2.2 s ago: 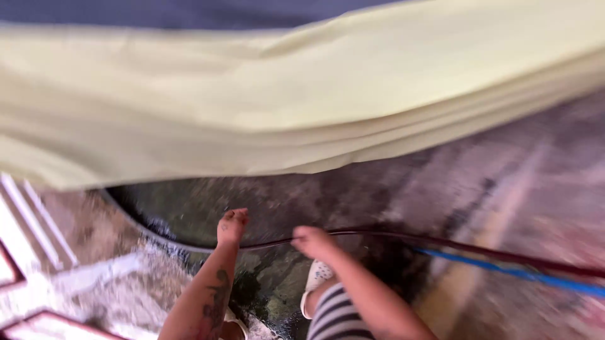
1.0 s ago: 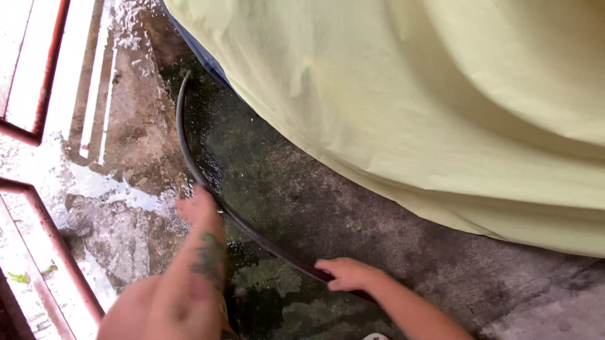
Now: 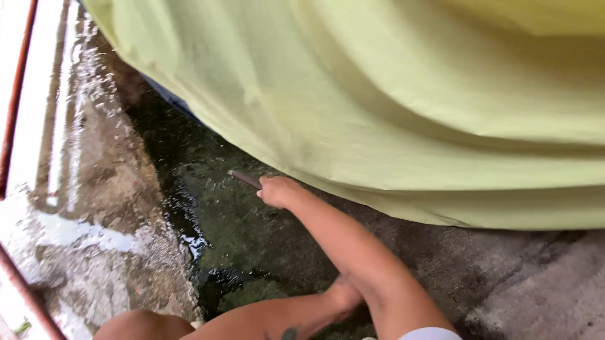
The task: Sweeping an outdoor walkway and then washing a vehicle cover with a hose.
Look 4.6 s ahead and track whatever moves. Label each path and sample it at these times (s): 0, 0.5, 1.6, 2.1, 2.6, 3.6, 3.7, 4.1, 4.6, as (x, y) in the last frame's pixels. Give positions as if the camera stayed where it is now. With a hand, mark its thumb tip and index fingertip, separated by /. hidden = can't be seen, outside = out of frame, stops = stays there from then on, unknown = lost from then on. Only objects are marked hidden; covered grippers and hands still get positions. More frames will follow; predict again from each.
dark garden hose: (248, 179) (307, 208) (349, 186) (357, 176) (338, 179) (355, 157) (354, 156) (338, 170) (338, 166)
yellow and gray vehicle cover: (378, 104) (378, 104) (369, 103) (361, 99) (366, 94) (379, 96) (378, 97) (366, 99) (359, 91)
left hand: (362, 269)/(373, 269) (364, 319)/(370, 325) (298, 132)/(301, 135) (291, 118)/(300, 122) (298, 112)/(306, 117) (308, 82)/(312, 96) (303, 81)/(307, 95) (287, 80)/(291, 90) (275, 77)/(279, 86)
right hand: (257, 193)/(263, 181) (318, 222)/(307, 204) (349, 190)/(348, 180) (357, 178)/(356, 174) (336, 186)/(338, 172) (348, 162)/(351, 149) (348, 161)/(352, 146) (337, 173)/(337, 163) (336, 172)/(336, 164)

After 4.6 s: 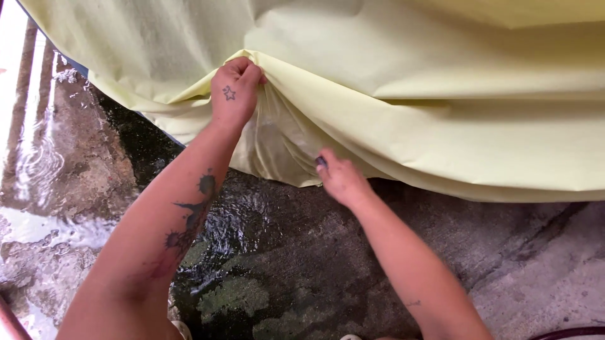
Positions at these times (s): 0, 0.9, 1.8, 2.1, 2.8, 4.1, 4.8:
dark garden hose: (320, 162) outside (492, 268) (488, 274) (501, 299) outside outside
yellow and gray vehicle cover: (345, 90) (379, 86) (373, 92) (374, 89) (372, 89) (444, 130) (442, 128)
left hand: (255, 71)/(261, 80) outside (597, 92)/(603, 79) outside outside (590, 202)/(590, 196) outside
right hand: (318, 168)/(319, 160) (440, 170)/(448, 160) (496, 206)/(500, 188) (508, 194)/(522, 172) (522, 195)/(527, 190) outside/(594, 213) (575, 210)/(550, 210)

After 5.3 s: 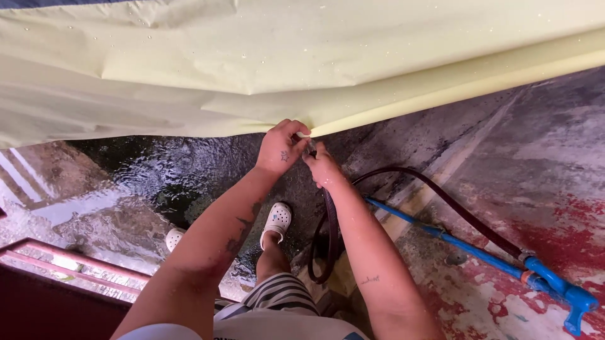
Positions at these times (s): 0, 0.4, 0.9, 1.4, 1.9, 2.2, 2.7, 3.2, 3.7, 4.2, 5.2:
dark garden hose: (333, 227) (332, 234) (323, 200) (170, 283) outside (24, 248) outside outside outside outside outside
yellow and gray vehicle cover: (284, 64) (282, 57) outside stops
left hand: (307, 142)/(305, 133) (298, 143)/(297, 139) (177, 159)/(185, 156) (64, 195)/(71, 192) outside outside unknown
right hand: (302, 155)/(309, 145) (296, 164)/(307, 153) (210, 203)/(221, 187) (48, 248)/(60, 228) outside outside unknown

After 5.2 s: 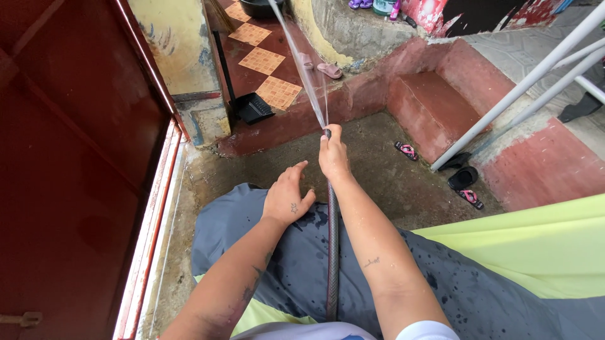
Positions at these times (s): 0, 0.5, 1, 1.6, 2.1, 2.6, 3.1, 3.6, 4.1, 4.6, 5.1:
right hand: (324, 135)/(328, 128) (337, 137)/(343, 130) (332, 137)/(338, 131) (328, 138)/(334, 131) (325, 137)/(330, 131) (316, 139)/(321, 131) (316, 141)/(321, 134) (321, 140)/(327, 134) (312, 144)/(318, 137) (307, 144)/(312, 135) (307, 145)/(312, 137)

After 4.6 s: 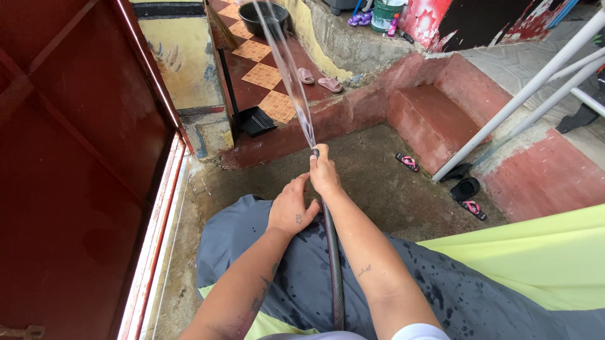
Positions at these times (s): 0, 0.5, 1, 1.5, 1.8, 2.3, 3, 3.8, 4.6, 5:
left hand: (315, 203)/(308, 175) (316, 203)/(308, 175) (317, 205)/(314, 178) (317, 206)/(315, 180) (318, 207)/(316, 181) (318, 207)/(317, 182) (317, 209)/(316, 185) stops
right hand: (312, 156)/(317, 147) (312, 157)/(317, 149) (326, 160)/(332, 155) (327, 160)/(333, 156) (327, 161)/(333, 156) (324, 162)/(330, 156) (322, 165)/(328, 159) stops

